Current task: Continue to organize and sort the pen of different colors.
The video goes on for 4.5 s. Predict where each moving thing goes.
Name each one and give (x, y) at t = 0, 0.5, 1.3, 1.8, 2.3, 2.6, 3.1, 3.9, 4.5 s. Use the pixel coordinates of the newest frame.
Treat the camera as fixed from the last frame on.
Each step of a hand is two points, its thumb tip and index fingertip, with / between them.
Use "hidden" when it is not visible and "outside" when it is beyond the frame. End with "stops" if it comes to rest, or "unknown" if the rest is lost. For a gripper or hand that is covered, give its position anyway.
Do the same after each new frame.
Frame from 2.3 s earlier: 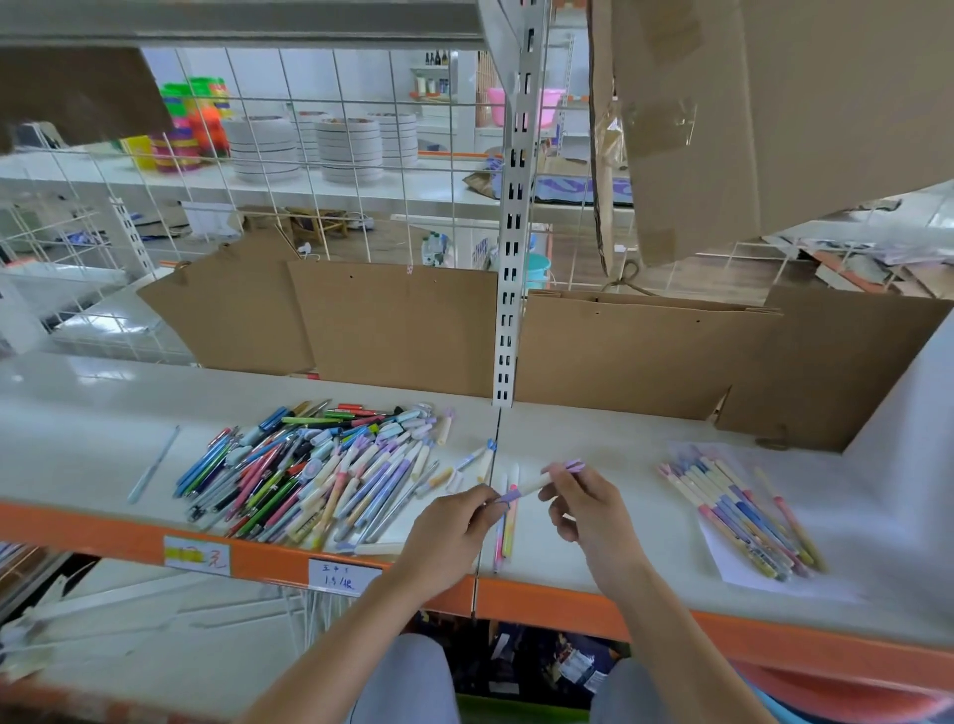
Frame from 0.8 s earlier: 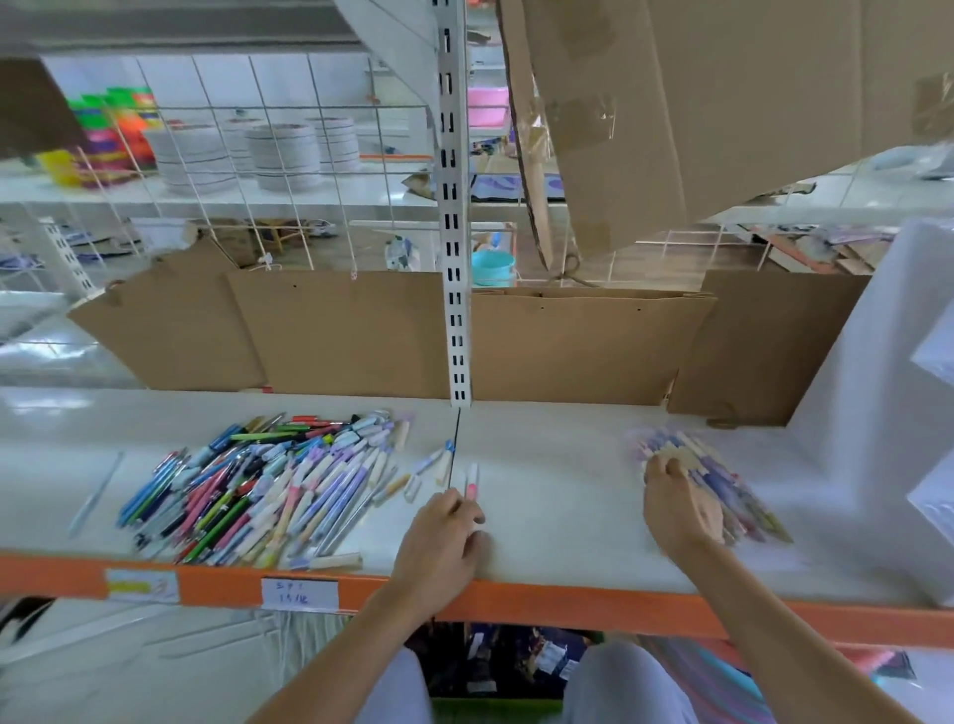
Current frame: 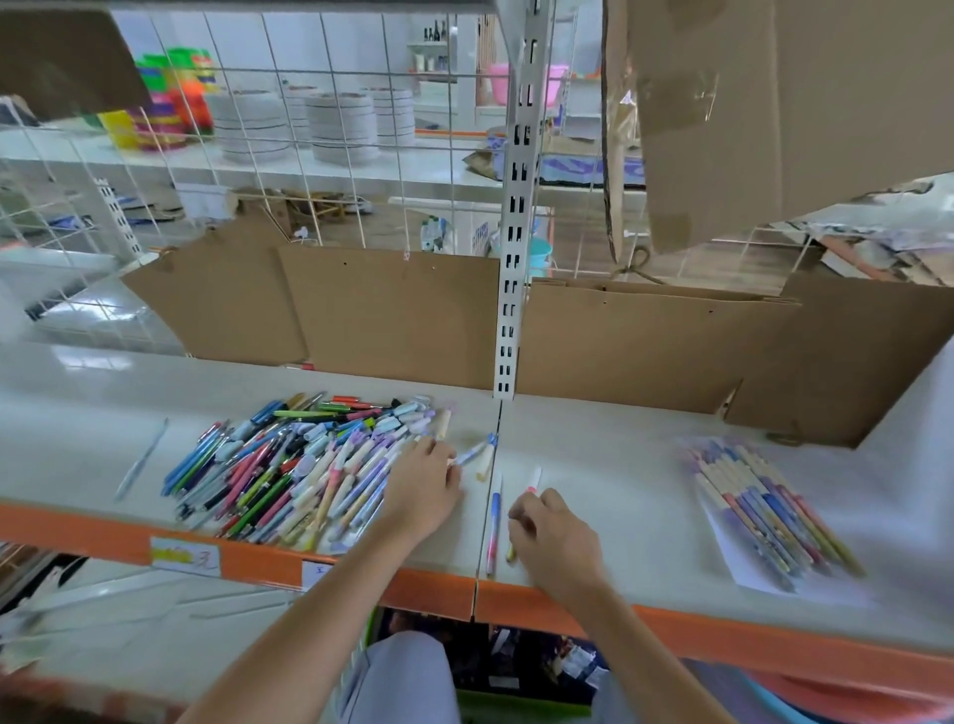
blue and pink pen: (493, 530) (493, 530) (488, 527) (465, 533) (471, 509) (485, 508) (555, 481) (715, 525) (745, 541)
cream cap with bright blue tip: (473, 451) (484, 458) (525, 498) (519, 480) (550, 463) (531, 476) (582, 450) (679, 476) (701, 493)
pink and yellow pen: (528, 500) (534, 517) (496, 504) stops
left hand: (453, 456)/(452, 453) (490, 469)/(469, 463) (508, 516)/(492, 501) (466, 518)/(459, 517) (471, 499)/(462, 506) (483, 498)/(478, 507) (544, 476)/(552, 505) (559, 529)/(568, 518) (515, 527)/(515, 515)
right hand: (515, 508)/(510, 509) (520, 511)/(519, 518) (533, 499)/(530, 508) (515, 488)/(526, 501) (538, 467)/(532, 476) (512, 482)/(507, 490) (554, 472)/(539, 486) (698, 504)/(692, 504) (617, 500)/(608, 492)

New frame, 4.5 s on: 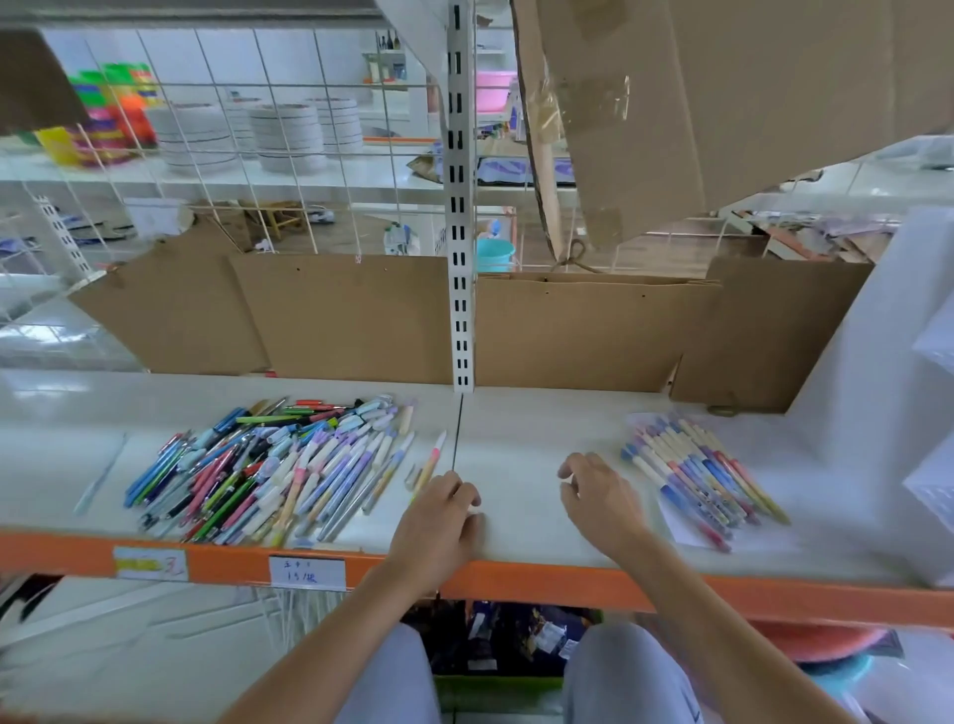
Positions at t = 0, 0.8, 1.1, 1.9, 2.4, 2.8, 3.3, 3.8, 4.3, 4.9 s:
pale blue and tan pen: (388, 473) (388, 473) (388, 473) (388, 473) (407, 463) (437, 473) (459, 475) (528, 481) (665, 482) hidden
cream cap with pale blue tip: hidden (389, 451) (389, 451) (485, 479) (494, 489) (522, 447) (525, 447) (572, 455) (648, 417) hidden
left hand: (475, 508)/(476, 497) (377, 501)/(384, 488) (372, 462)/(372, 459) (462, 490)/(458, 490) (408, 474)/(403, 464) (445, 479)/(440, 493) (462, 484)/(464, 501) (515, 486)/(517, 511) (567, 499)/(560, 480) (493, 508)/(496, 492)
right hand: (569, 474)/(562, 468) (469, 500)/(461, 499) (470, 501)/(458, 500) (472, 472)/(477, 496) (484, 478)/(489, 493) (521, 437)/(519, 448) (515, 438)/(511, 452) (560, 443)/(560, 468) (636, 437)/(647, 463) (604, 471)/(601, 457)

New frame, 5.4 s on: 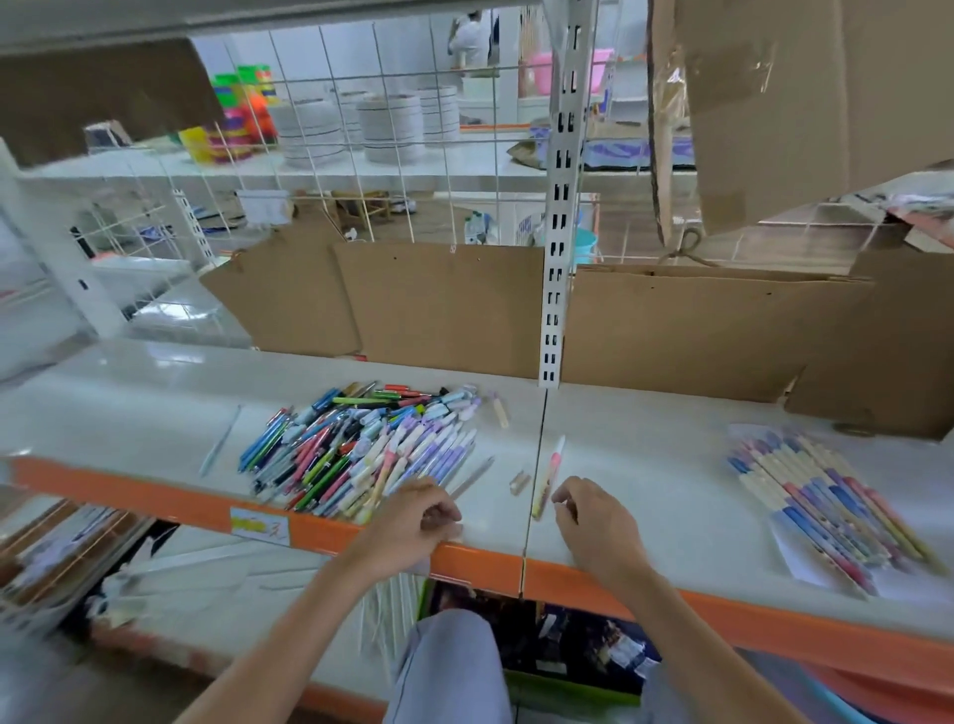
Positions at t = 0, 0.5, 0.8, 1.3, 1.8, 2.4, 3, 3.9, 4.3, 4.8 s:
slim grey pen: (464, 485) (502, 482) (488, 496) stops
white pen with purple grip: hidden hidden hidden hidden hidden hidden (539, 475) (557, 503) (562, 504) (580, 487)
cream cap with purple tip: (499, 411) (499, 411) (499, 411) (499, 411) (499, 411) (501, 420) (635, 464) (648, 478) (629, 484) (688, 449)
left hand: (461, 519)/(459, 514) (517, 509)/(511, 504) (464, 467)/(466, 470) (443, 475)/(439, 468) (451, 471)/(439, 475) (446, 465)/(441, 479) (529, 481)/(524, 484) (551, 507)/(546, 517) (556, 507)/(549, 518) (577, 492)/(569, 497)
right hand: (565, 496)/(554, 494) (566, 498)/(556, 497) (523, 504)/(525, 502) (541, 496)/(545, 490) (541, 482)/(541, 482) (511, 425)/(513, 422) (613, 479)/(612, 487) (625, 478)/(617, 485) (612, 485)/(607, 495) (658, 451)/(654, 464)

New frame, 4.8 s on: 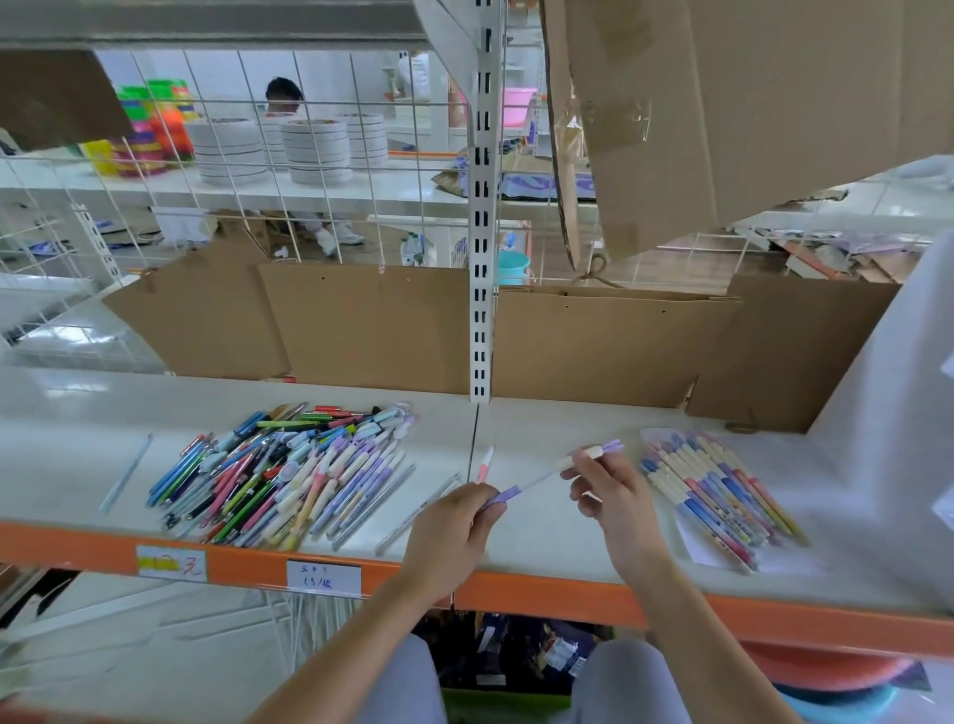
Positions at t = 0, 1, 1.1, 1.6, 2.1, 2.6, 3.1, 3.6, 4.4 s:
white pen with purple grip: (507, 494) (656, 486) (672, 505) stops
cream cap with purple tip: (598, 451) (631, 442) (637, 481) (635, 468) stops
pale grey-blue pen: hidden hidden hidden hidden hidden hidden (399, 488) (437, 487) (492, 485)
left hand: (503, 499)/(497, 505) (556, 519)/(558, 512) (544, 518)/(549, 509) (465, 506)/(470, 500) (376, 477)/(374, 476) (383, 490)/(372, 498) (373, 482)/(369, 482) (427, 496)/(423, 497) (483, 481)/(485, 515)
right hand: (574, 454)/(570, 466) (642, 469)/(653, 485) (657, 491)/(667, 500) (586, 491)/(580, 479) (468, 502)/(468, 507) (463, 506)/(476, 506) (467, 512)/(468, 498) (506, 459)/(499, 471) (516, 459)/(497, 480)

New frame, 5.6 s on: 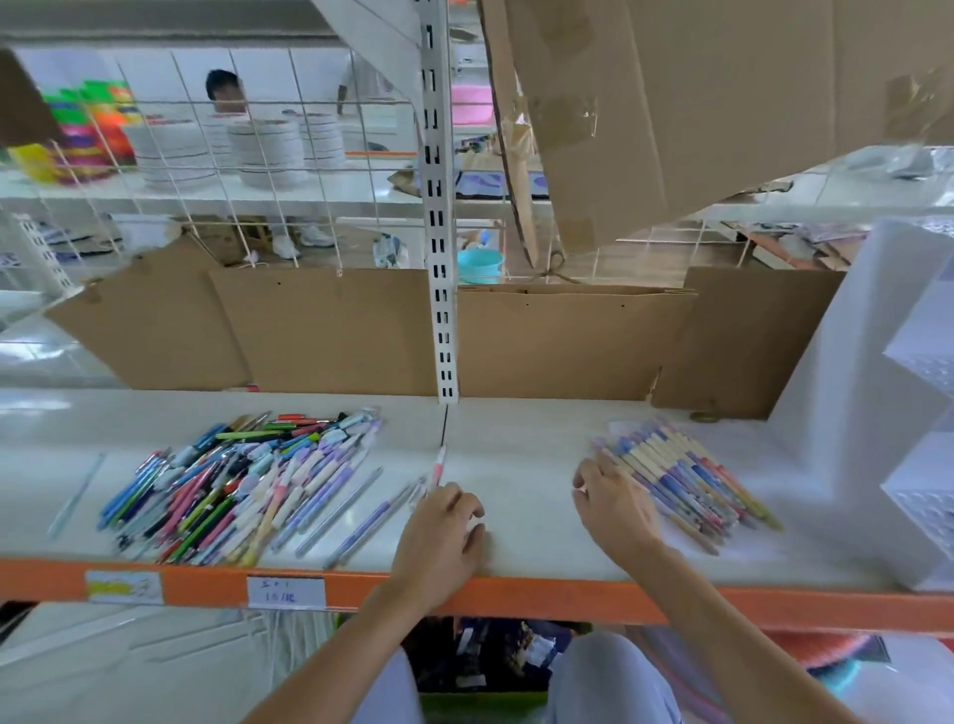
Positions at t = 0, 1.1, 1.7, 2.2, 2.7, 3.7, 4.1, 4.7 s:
pink and yellow pen: (435, 475) (435, 475) (435, 475) (435, 475) (439, 499) (417, 501) (417, 499) (437, 490)
cream cap with pink tip: hidden hidden hidden hidden hidden (510, 437) (500, 439) (488, 452)
left hand: (481, 521)/(481, 509) (384, 453)/(384, 448) (297, 459)/(297, 448) (301, 492)/(293, 493) (446, 485)/(438, 481) (425, 500)/(420, 509) (421, 499)/(418, 508) (441, 483)/(450, 511)
right hand: (579, 481)/(580, 474) (449, 509)/(448, 507) (448, 506)/(448, 503) (449, 506)/(448, 504) (481, 485)/(476, 494) (497, 448)/(493, 451) (479, 451)/(477, 458) (463, 466)/(461, 482)

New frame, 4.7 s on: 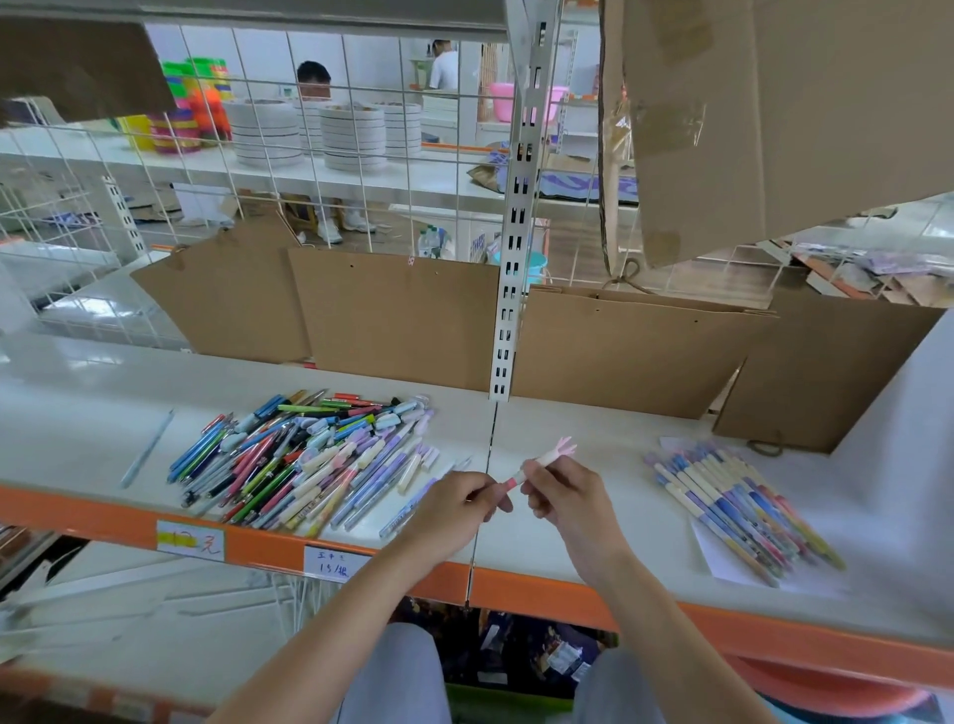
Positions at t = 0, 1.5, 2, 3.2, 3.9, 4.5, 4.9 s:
pink and yellow pen: (507, 485) (710, 520) (704, 525) stops
cream cap with pink tip: (553, 454) (668, 486) stops
left hand: (501, 478)/(508, 507) (544, 517)/(541, 514) (416, 496)/(416, 492) (409, 479)/(408, 482) (374, 473)/(365, 461) (331, 473)/(325, 462) (347, 480)/(352, 463)
right hand: (525, 464)/(521, 480) (686, 494)/(699, 478) (490, 504)/(482, 499) (502, 506)/(490, 507) stops

